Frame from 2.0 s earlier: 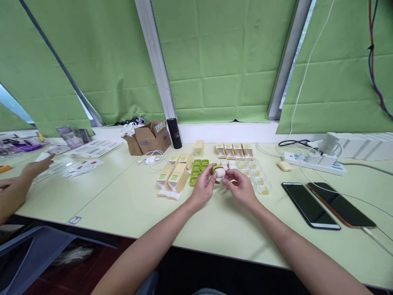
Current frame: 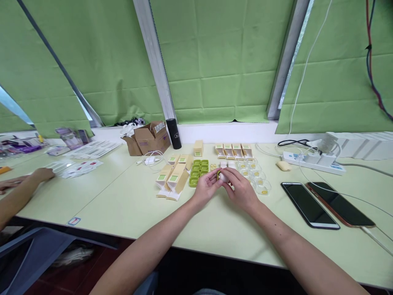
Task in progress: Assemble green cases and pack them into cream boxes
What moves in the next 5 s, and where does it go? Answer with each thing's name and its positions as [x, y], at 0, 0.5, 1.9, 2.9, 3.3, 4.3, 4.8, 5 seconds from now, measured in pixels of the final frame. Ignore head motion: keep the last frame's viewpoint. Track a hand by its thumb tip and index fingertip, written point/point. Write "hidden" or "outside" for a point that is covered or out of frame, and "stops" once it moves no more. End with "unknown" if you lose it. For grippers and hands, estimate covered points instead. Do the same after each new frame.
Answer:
left hand: [224, 180]/[222, 168] [223, 179]/[222, 168] [224, 182]/[221, 168] [221, 176]/[220, 167] [217, 172]/[216, 167] [224, 180]/[220, 170] [218, 174]/[221, 177] [214, 171]/[217, 175]
right hand: [223, 181]/[218, 171] [223, 181]/[217, 169] [225, 180]/[217, 170] [225, 181]/[222, 165] [225, 174]/[226, 166] [231, 169]/[228, 180] [230, 171]/[227, 183] [235, 176]/[237, 182]

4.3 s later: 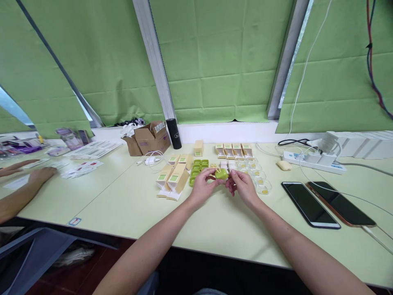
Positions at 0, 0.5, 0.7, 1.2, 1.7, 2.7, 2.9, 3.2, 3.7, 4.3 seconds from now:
green lid with white insert: [221, 174] [220, 175] [217, 172] [215, 170] [212, 168] stops
clear plastic case base: hidden hidden hidden hidden [224, 192] [226, 175] [227, 172] [224, 173] [222, 178] [221, 179]
left hand: [225, 180]/[221, 170] [218, 173]/[222, 177] [214, 171]/[218, 175] [212, 169]/[215, 174] [210, 167]/[212, 173] [207, 165]/[210, 169] [207, 165]/[210, 170] [207, 165]/[210, 170] [207, 167]/[208, 168] [214, 171]/[212, 165]
right hand: [231, 169]/[228, 180] [230, 171]/[227, 183] [235, 176]/[237, 182] [251, 191]/[248, 192] [228, 198]/[221, 184] [230, 179]/[225, 167] [230, 176]/[228, 165] [224, 179]/[229, 165] [224, 185]/[223, 168] [221, 185]/[225, 169]

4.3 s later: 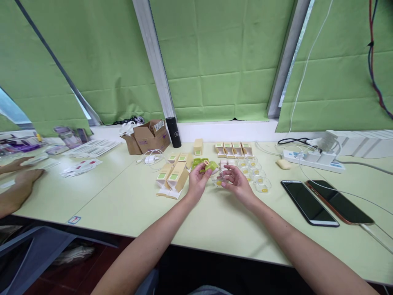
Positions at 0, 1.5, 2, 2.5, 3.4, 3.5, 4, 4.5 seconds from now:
green lid with white insert: [211, 166] [215, 171] [216, 173] [220, 171] [226, 170] [227, 170] [222, 173] [221, 177]
clear plastic case base: [220, 178] [220, 178] [220, 180] [221, 177] [227, 174] [227, 173] [225, 174] [224, 177]
left hand: [213, 169]/[211, 164] [218, 174]/[216, 167] [219, 175]/[217, 169] [220, 178]/[216, 167] [224, 181]/[219, 166] [224, 181]/[219, 167] [223, 179]/[217, 165] [226, 184]/[221, 170]
right hand: [220, 183]/[225, 168] [220, 182]/[224, 169] [219, 183]/[222, 168] [223, 178]/[226, 166] [232, 171]/[226, 165] [233, 170]/[227, 165] [227, 177]/[231, 161] [222, 182]/[230, 161]

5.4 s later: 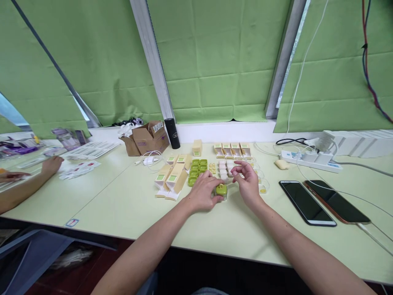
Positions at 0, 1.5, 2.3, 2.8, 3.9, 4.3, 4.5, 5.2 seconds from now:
cream box with green label: [218, 150] [218, 148] [222, 155] [232, 160] [217, 175] [210, 173] [200, 160] [213, 164]
left hand: [224, 201]/[226, 185] [212, 160]/[219, 155] [207, 189]/[220, 178] [209, 185]/[216, 178] [209, 176]/[213, 175] [216, 179]/[206, 165] [209, 172]/[201, 160] [210, 168]/[204, 156]
right hand: [233, 171]/[235, 163] [234, 170]/[232, 166] [231, 165]/[232, 159] [233, 169]/[231, 162] [229, 176]/[228, 163] [229, 175]/[229, 163] [230, 175]/[229, 164] [225, 179]/[224, 164]

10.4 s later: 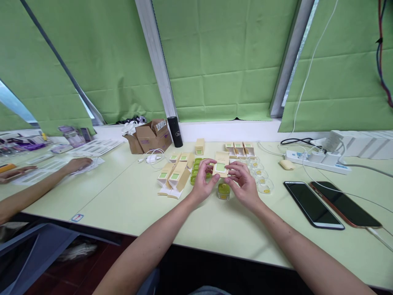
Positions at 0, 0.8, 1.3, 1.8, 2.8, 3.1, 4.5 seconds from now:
clear plastic case base: [223, 196] [223, 196] [223, 196] [223, 196] [224, 195] [229, 193] [230, 192]
cream box with green label: [221, 166] [221, 166] [221, 166] [223, 158] [211, 168] hidden [217, 183]
right hand: [226, 178]/[226, 168] [228, 176]/[226, 169] [228, 175]/[226, 170] [225, 180]/[222, 170] [224, 193]/[224, 186] [229, 191]/[229, 185] [231, 190]/[230, 185]

